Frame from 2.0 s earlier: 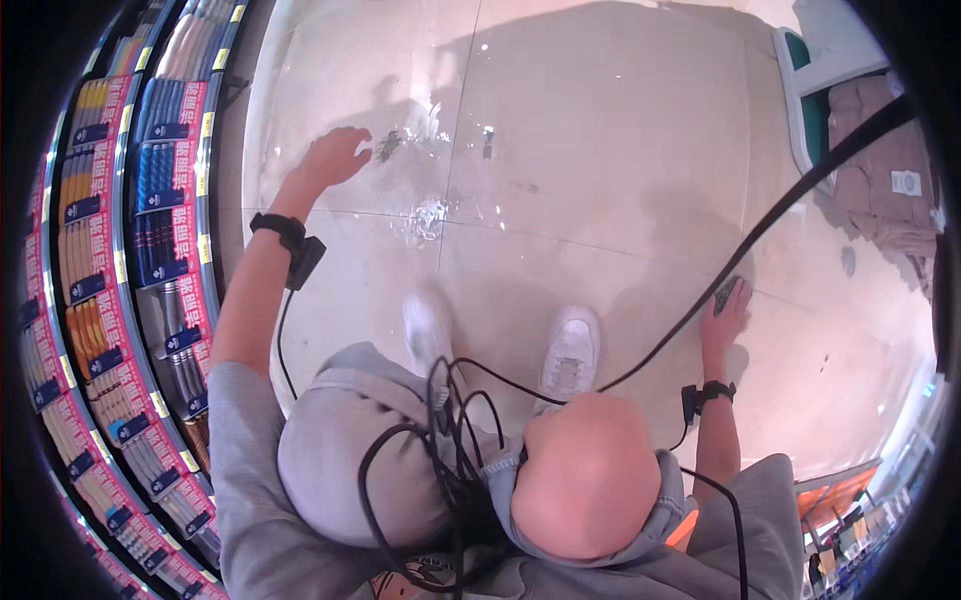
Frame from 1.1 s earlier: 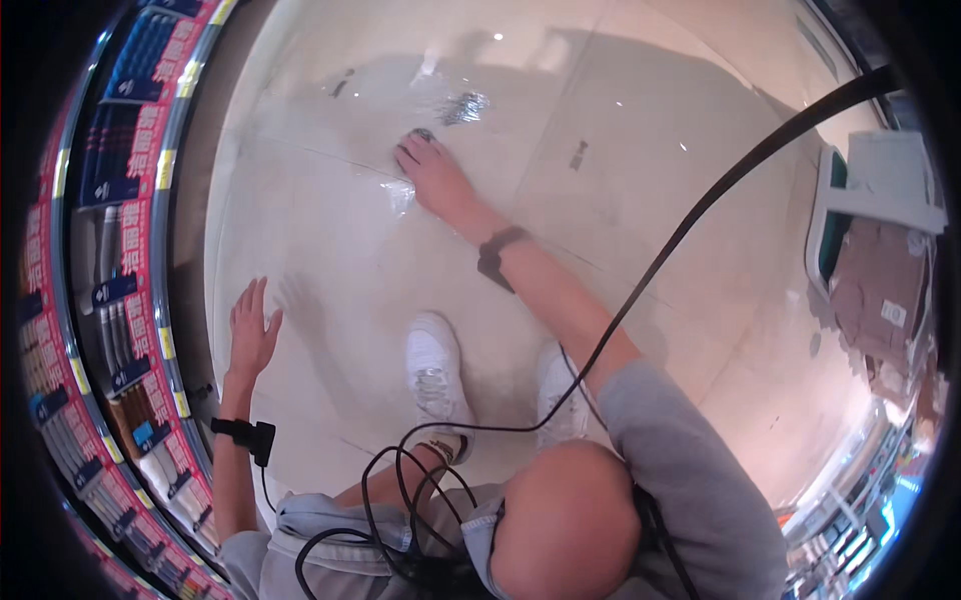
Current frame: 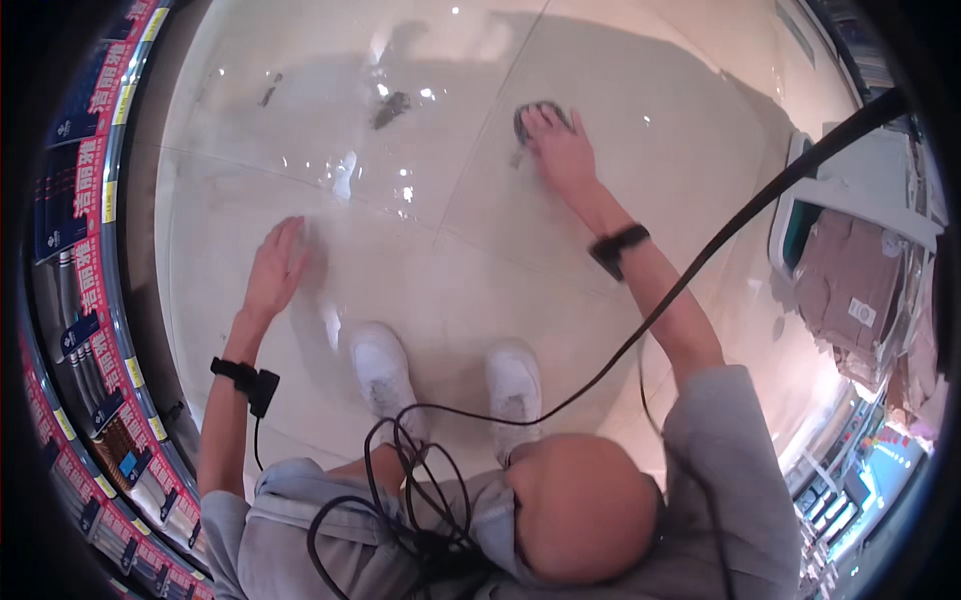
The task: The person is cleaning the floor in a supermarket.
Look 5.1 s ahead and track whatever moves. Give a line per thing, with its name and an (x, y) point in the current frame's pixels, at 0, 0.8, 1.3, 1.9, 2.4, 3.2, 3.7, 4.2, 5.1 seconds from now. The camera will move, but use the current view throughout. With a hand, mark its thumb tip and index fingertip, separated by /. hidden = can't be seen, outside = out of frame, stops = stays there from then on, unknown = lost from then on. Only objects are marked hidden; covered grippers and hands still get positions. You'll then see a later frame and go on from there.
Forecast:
dark gray scrubbing cloth: (539, 123) (531, 160) (553, 122) (550, 137) (552, 216) (535, 165) (573, 134) (622, 285) (536, 238)
left hand: (302, 247)/(300, 214) (359, 206)/(347, 165) (385, 184)/(362, 140) (394, 201)/(382, 162) (395, 229)/(384, 184) (403, 244)/(389, 188) (419, 242)/(404, 183) (394, 240)/(384, 181) (378, 232)/(377, 182)
right hand: (533, 157)/(522, 132) (531, 181)/(516, 162) (551, 146)/(543, 121) (546, 159)/(534, 133) (565, 251)/(549, 222) (549, 190)/(523, 166) (564, 157)/(560, 127) (607, 300)/(615, 275) (522, 251)/(526, 251)

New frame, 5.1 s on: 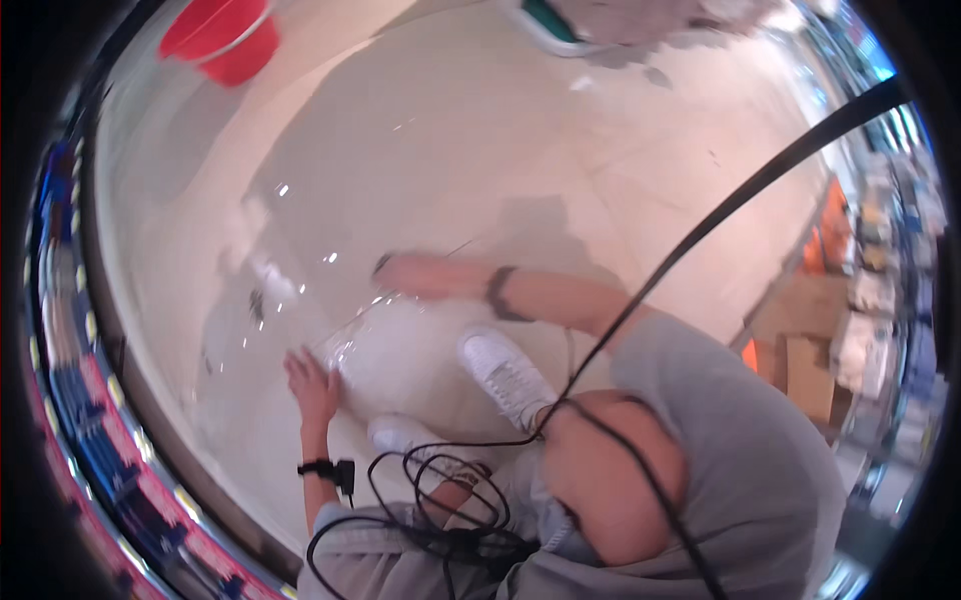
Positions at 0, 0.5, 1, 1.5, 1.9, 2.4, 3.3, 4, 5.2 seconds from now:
dark gray scrubbing cloth: (390, 271) (443, 205) (632, 209) (586, 192) (524, 199) (503, 181) (511, 192) (503, 186) (504, 184)
red plastic bucket with white handle: (224, 36) (224, 36) (224, 36) (224, 36) (224, 36) (224, 36) (240, 31) (221, 43) (234, 118)
left hand: (333, 372)/(301, 349) (321, 381)/(299, 355) (325, 374)/(301, 354) (300, 371)/(298, 357) (223, 361)/(217, 349) (127, 174)/(128, 152) (217, 53)/(205, 31) (209, 60)/(199, 54) (223, 105)/(204, 102)
right hand: (392, 288)/(397, 285) (444, 236)/(432, 210) (620, 213)/(627, 202) (566, 205)/(582, 182) (504, 215)/(509, 184) (483, 199)/(486, 168) (490, 214)/(491, 182) (485, 206)/(484, 174) (486, 196)/(484, 167)

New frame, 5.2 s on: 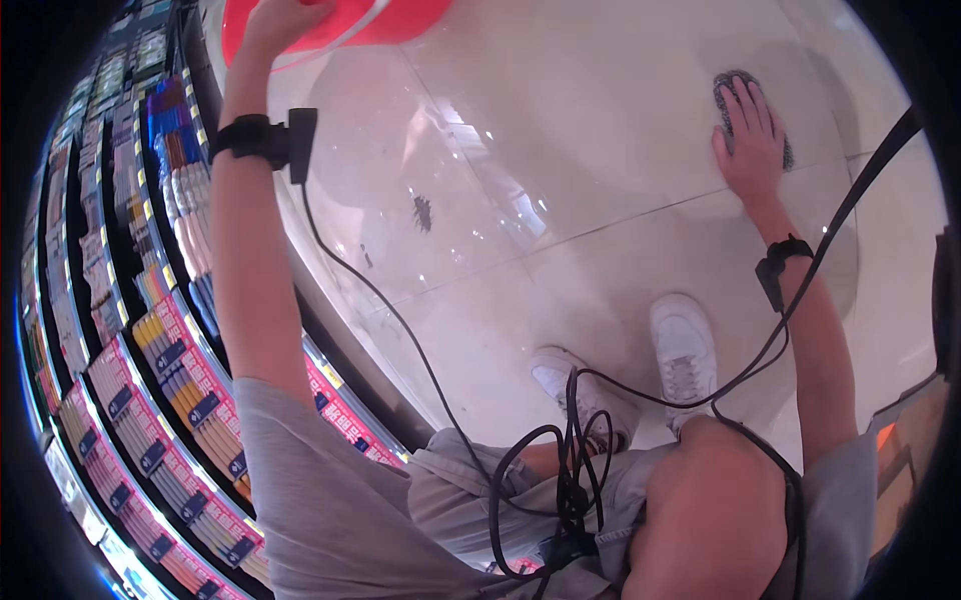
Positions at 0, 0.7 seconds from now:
red plastic bucket with white handle: (342, 15) (322, 19)
left hand: (321, 5)/(292, 11) (373, 37)/(357, 32)

